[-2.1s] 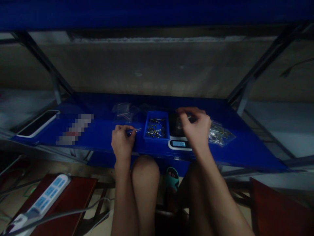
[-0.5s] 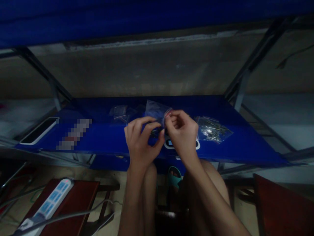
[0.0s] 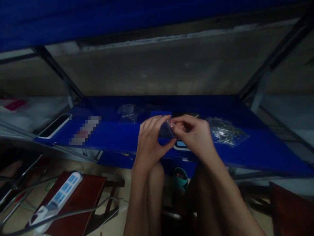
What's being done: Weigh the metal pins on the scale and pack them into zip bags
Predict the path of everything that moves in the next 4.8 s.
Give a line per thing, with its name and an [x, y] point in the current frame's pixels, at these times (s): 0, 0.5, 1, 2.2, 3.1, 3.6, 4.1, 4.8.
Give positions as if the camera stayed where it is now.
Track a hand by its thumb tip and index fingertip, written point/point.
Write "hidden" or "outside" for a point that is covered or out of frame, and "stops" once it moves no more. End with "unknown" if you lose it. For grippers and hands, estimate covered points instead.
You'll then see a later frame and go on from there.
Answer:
small clear zip bag: [166, 129] [163, 130] [159, 128] [160, 127] [160, 131] [166, 131] stops
small metal measuring cup: hidden hidden [187, 124] [181, 117] hidden hidden hidden hidden
left hand: [174, 137]/[171, 118] [171, 133]/[168, 119] [168, 131]/[163, 118] [169, 129]/[163, 117] [154, 119]/[158, 122] [162, 120]/[159, 126] [160, 121]/[159, 126] [165, 123]/[163, 127]
right hand: [172, 125]/[169, 124] [173, 120]/[171, 121] [180, 125]/[185, 119] [185, 118]/[186, 108] [168, 126]/[169, 129] [175, 121]/[177, 126] [174, 121]/[175, 125] [172, 123]/[173, 127]

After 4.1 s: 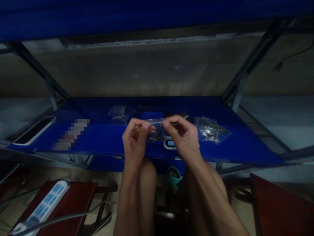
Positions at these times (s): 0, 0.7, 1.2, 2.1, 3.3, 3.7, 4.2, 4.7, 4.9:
small clear zip bag: [155, 130] [156, 132] [157, 134] [154, 129] [208, 117] [204, 126] [208, 129] stops
left hand: [150, 122]/[150, 126] [155, 124]/[153, 127] [156, 125]/[154, 128] [146, 121]/[146, 128] [119, 118]/[133, 119] [122, 120]/[131, 122] [117, 124]/[123, 125] [121, 123]/[128, 125] [125, 123]/[131, 125]
right hand: [164, 121]/[165, 125] [162, 123]/[163, 127] [160, 125]/[161, 128] [166, 121]/[165, 124] [229, 111]/[220, 112] [217, 116]/[213, 119] [160, 122]/[158, 122] [148, 138]/[147, 127] [148, 133]/[146, 125]

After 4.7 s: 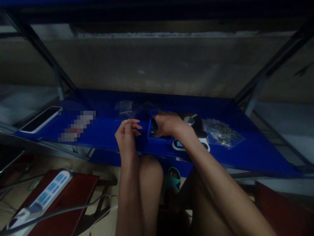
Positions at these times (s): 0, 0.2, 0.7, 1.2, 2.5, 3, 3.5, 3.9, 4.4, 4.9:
bunch of metal pins: [155, 130] [155, 127] [158, 123] [160, 119] [160, 120] [160, 120] [161, 120] [165, 118] [190, 119] [187, 121]
left hand: [131, 118]/[137, 122] [134, 119]/[140, 122] [136, 119]/[141, 121] [141, 119]/[144, 122] [159, 123]/[160, 118] [159, 122]/[159, 118] [156, 122]/[157, 120] [156, 123]/[158, 121] stops
right hand: [156, 136]/[155, 125] [156, 131]/[153, 122] [160, 124]/[156, 122] [161, 119]/[159, 118] [163, 116]/[159, 118] [160, 120]/[158, 119] [163, 118]/[161, 117] [170, 115]/[167, 112] [196, 117]/[190, 114] [193, 120]/[186, 118]

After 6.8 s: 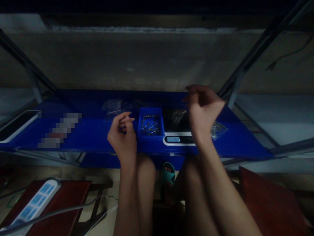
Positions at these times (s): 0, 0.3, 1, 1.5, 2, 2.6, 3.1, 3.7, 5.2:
small clear zip bag: hidden hidden [113, 107] [113, 107] [113, 107] [113, 107] [113, 107] [115, 108] [144, 104]
left hand: [128, 116]/[130, 114] [125, 118]/[123, 114] [128, 117]/[130, 116] [128, 117]/[132, 117] [129, 117]/[133, 118] [129, 117]/[133, 117] [127, 117]/[129, 116] [125, 114]/[115, 106] [140, 109]/[139, 112]
right hand: [190, 91]/[183, 90] [225, 93]/[214, 91] [146, 128]/[144, 125] [150, 122]/[149, 122] [149, 120]/[148, 121] [186, 113]/[183, 111] [192, 102]/[188, 104] [194, 100]/[188, 102] [154, 108]/[157, 101]

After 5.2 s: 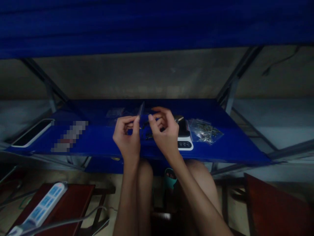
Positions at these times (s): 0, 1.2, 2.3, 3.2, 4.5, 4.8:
small clear zip bag: [140, 113] [147, 114] [147, 119] [148, 129] stops
left hand: [137, 117]/[136, 119] [147, 126]/[149, 126] [154, 133]/[152, 119] [156, 133]/[150, 121] stops
right hand: [148, 116]/[151, 110] [151, 125]/[145, 123] [152, 123]/[148, 121] [155, 123]/[153, 123] [148, 133]/[144, 129] [149, 133]/[145, 127]

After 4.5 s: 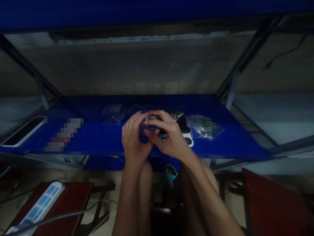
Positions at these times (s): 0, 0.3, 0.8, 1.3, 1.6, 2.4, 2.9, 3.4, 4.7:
small clear zip bag: [147, 128] [147, 128] [148, 128] [144, 125] [143, 124] [150, 127] [149, 129] [124, 127] [149, 131]
small metal measuring cup: [175, 117] [175, 117] [175, 117] [175, 117] [173, 120] [165, 120] [163, 120] [174, 116] hidden
bunch of metal pins: [174, 116] [174, 116] [174, 116] [174, 116] [173, 117] [158, 120] [148, 133] [127, 136] [150, 136]
left hand: [156, 128]/[150, 116] [156, 128]/[149, 116] [154, 128]/[148, 116] [153, 126]/[143, 115] [153, 125]/[142, 112] [160, 129]/[153, 114] [160, 129]/[155, 115] [116, 117]/[130, 112] [149, 122]/[148, 126]
right hand: [147, 130]/[143, 126] [148, 130]/[143, 123] [150, 130]/[145, 121] [180, 111]/[182, 104] [171, 122]/[175, 115] [160, 124]/[161, 115] [161, 122]/[161, 114] [175, 112]/[178, 111] [154, 123]/[155, 125]

